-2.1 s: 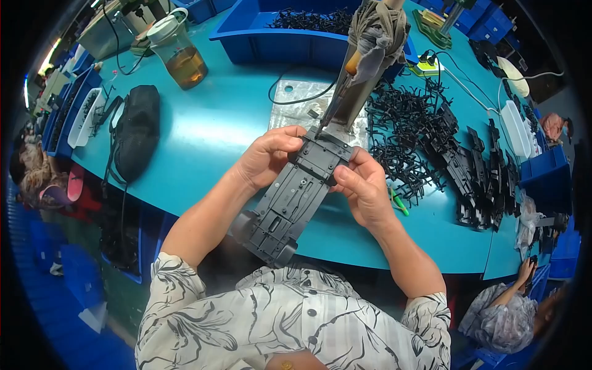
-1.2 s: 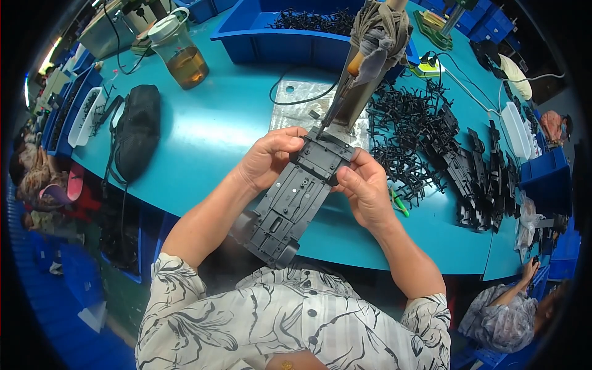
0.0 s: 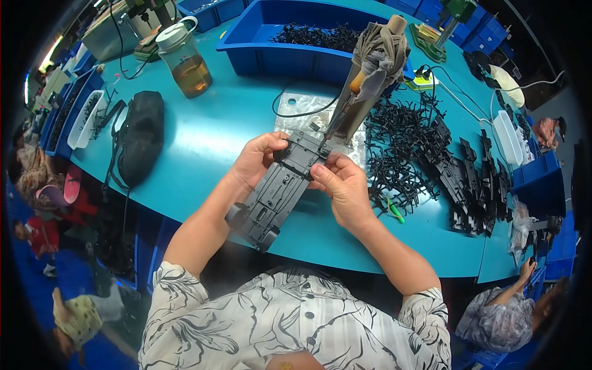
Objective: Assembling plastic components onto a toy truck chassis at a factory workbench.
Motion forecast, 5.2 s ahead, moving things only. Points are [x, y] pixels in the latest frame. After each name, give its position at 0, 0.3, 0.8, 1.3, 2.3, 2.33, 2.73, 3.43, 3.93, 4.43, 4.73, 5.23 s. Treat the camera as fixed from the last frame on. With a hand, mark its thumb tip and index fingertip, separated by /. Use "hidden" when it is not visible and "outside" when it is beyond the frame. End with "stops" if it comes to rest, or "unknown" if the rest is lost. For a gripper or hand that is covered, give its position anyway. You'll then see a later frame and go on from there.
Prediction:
black toy truck chassis: [279, 190] [278, 188] [278, 188] [277, 188] [277, 189] [277, 189] [277, 189] [277, 188] [278, 193] [273, 207] [277, 217] [275, 223]
left hand: [282, 141]/[293, 141] [281, 141]/[292, 139] [283, 140]/[297, 140] [282, 140]/[294, 140] [281, 143]/[292, 144] [281, 143]/[292, 143] [282, 141]/[295, 141] [282, 141]/[293, 141] [282, 147]/[289, 144] [298, 158]/[293, 162] [308, 169]/[304, 173] [312, 180]/[307, 182]
right hand: [315, 166]/[315, 158] [315, 166]/[316, 157] [316, 166]/[315, 158] [315, 166]/[315, 157] [314, 168]/[313, 156] [313, 168]/[313, 156] [314, 165]/[314, 154] [315, 166]/[315, 155] [312, 173]/[312, 162] [319, 175]/[318, 180] [325, 185]/[324, 185] [329, 203]/[320, 205]

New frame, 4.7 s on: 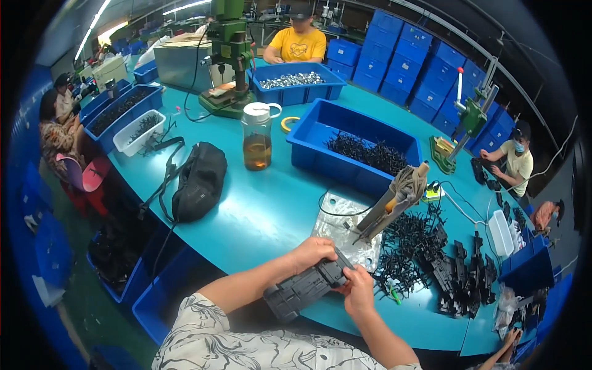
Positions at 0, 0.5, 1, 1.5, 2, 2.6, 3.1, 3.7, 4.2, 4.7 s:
black toy truck chassis: [308, 285] [304, 288] [237, 221] [224, 208] [243, 216] stops
black toy truck chassis: [442, 276] [442, 276] [442, 276] [439, 267] [449, 269] [402, 301] [362, 308] [352, 310] [379, 302] [383, 289]
small black branched plastic part: hidden hidden hidden hidden hidden hidden hidden [447, 247] [437, 288] [407, 320]
left hand: [336, 255]/[332, 257] [336, 263]/[332, 264] [244, 185]/[241, 189] [229, 177]/[222, 172] [313, 270]/[315, 269] [376, 297]/[390, 280] [340, 308]/[341, 301] [327, 310]/[330, 302] [354, 307]/[355, 300] [364, 295]/[364, 290]
right hand: [345, 268]/[344, 268] [346, 282]/[338, 283] [411, 287]/[414, 282] [437, 276]/[442, 269] [457, 272]/[453, 274] [411, 298]/[409, 297] [438, 256]/[440, 252] [450, 246]/[448, 243] [443, 290]/[439, 284] [418, 311]/[413, 314]

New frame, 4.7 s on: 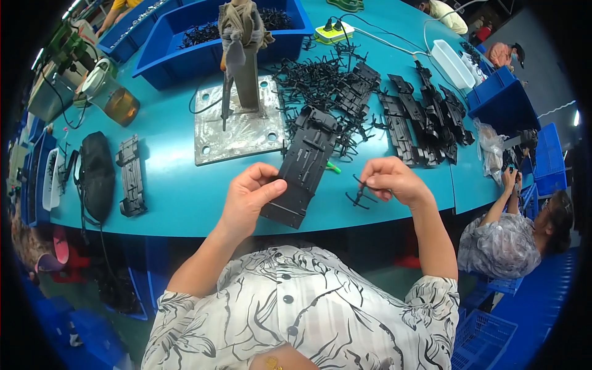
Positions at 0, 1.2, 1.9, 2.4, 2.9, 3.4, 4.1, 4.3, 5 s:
black toy truck chassis: [302, 166] [308, 160] [310, 163] [309, 149] [312, 151] [311, 154] [314, 162] stops
small black branched plastic part: [361, 192] [310, 191] [305, 194] [305, 191] [307, 193] [304, 195] [303, 201] stops
left hand: [282, 184]/[280, 177] [290, 185]/[290, 178] [293, 187]/[292, 181] [293, 178]/[289, 172] [295, 182]/[292, 176] [292, 183]/[289, 177] [299, 177]/[307, 174] stops
right hand: [371, 176]/[367, 182] [323, 205]/[321, 195] [314, 205]/[305, 197] [321, 199]/[324, 193] [321, 192]/[318, 194] [323, 188]/[327, 185] [315, 197]/[319, 191] [312, 199]/[317, 193] [318, 193]/[324, 184]

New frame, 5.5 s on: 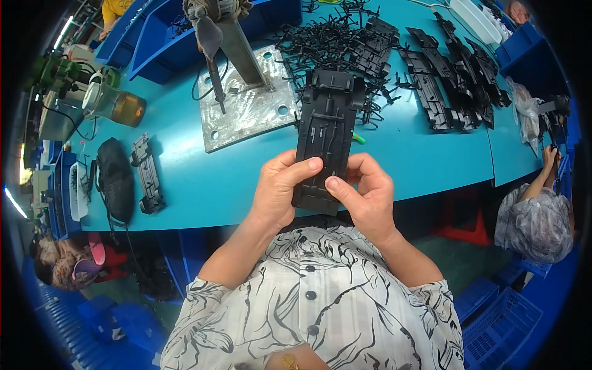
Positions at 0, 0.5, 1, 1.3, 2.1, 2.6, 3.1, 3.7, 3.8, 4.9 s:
black toy truck chassis: [327, 142] [326, 140] [324, 138] [319, 131] [323, 133] [322, 129] [317, 129] [313, 135] [313, 135] [325, 117]
small black branched plastic part: [318, 186] [318, 188] [320, 187] [326, 183] [329, 183] [326, 175] [323, 176] [320, 179] [320, 179] [328, 172]
left hand: [317, 160]/[322, 154] [314, 165]/[321, 156] [310, 166]/[319, 156] [314, 174]/[320, 156] [320, 177]/[322, 169] [320, 170]/[321, 161] [315, 167]/[316, 169] [311, 165]/[310, 163] [310, 165]/[309, 163] [311, 154]/[317, 141]
right hand: [332, 182]/[337, 170] [331, 186]/[337, 172] [333, 183]/[338, 171] [341, 175]/[347, 166] [340, 172]/[343, 176] [332, 171]/[337, 167] [329, 173]/[334, 171] [330, 170]/[334, 171] [330, 170]/[335, 171] [343, 162]/[350, 163]

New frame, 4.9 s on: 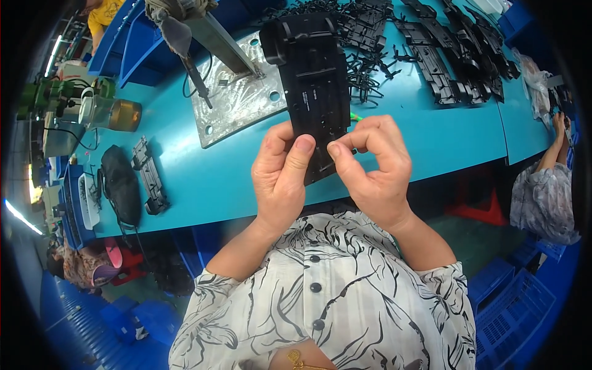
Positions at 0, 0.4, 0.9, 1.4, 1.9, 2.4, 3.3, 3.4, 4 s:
black toy truck chassis: [314, 100] [320, 102] [322, 104] [325, 106] [320, 114] [322, 115] [315, 110] stops
small black branched plastic part: [324, 159] [324, 159] [325, 161] [326, 163] [328, 172] stops
left hand: [303, 141]/[308, 126] [305, 145]/[314, 135] [308, 148]/[316, 141] [312, 157]/[316, 147] [317, 163]/[314, 148] [316, 162]/[315, 148] [309, 160]/[305, 144] stops
right hand: [340, 147]/[347, 148] [339, 145]/[347, 146] [339, 146]/[347, 149] [339, 150]/[347, 154] [338, 159]/[345, 164] [337, 158]/[343, 161] [341, 155]/[341, 157] [340, 155]/[341, 158] [337, 156]/[341, 161]

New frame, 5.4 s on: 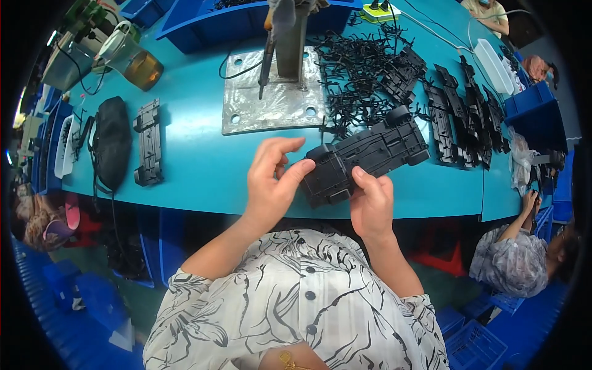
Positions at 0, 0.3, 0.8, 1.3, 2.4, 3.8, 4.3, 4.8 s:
black toy truck chassis: [365, 156] [339, 147] [298, 126] [290, 108] [286, 109] [286, 110] [283, 106] [282, 104]
small black branched plastic part: [340, 166] [316, 159] [280, 132] [272, 111] [269, 112] [268, 114] [266, 111] [266, 107]
left hand: [302, 161]/[297, 142] [279, 151]/[294, 154] [247, 117]/[259, 120] [241, 95]/[251, 99] [235, 93]/[252, 96] [237, 96]/[248, 99] [234, 91]/[249, 97] [234, 90]/[248, 91]
right hand: [359, 172]/[346, 167] [332, 160]/[317, 154] [294, 132]/[282, 133] [279, 116]/[270, 111] [275, 117]/[266, 111] [296, 116]/[279, 117] [290, 109]/[275, 113] [289, 107]/[272, 111]

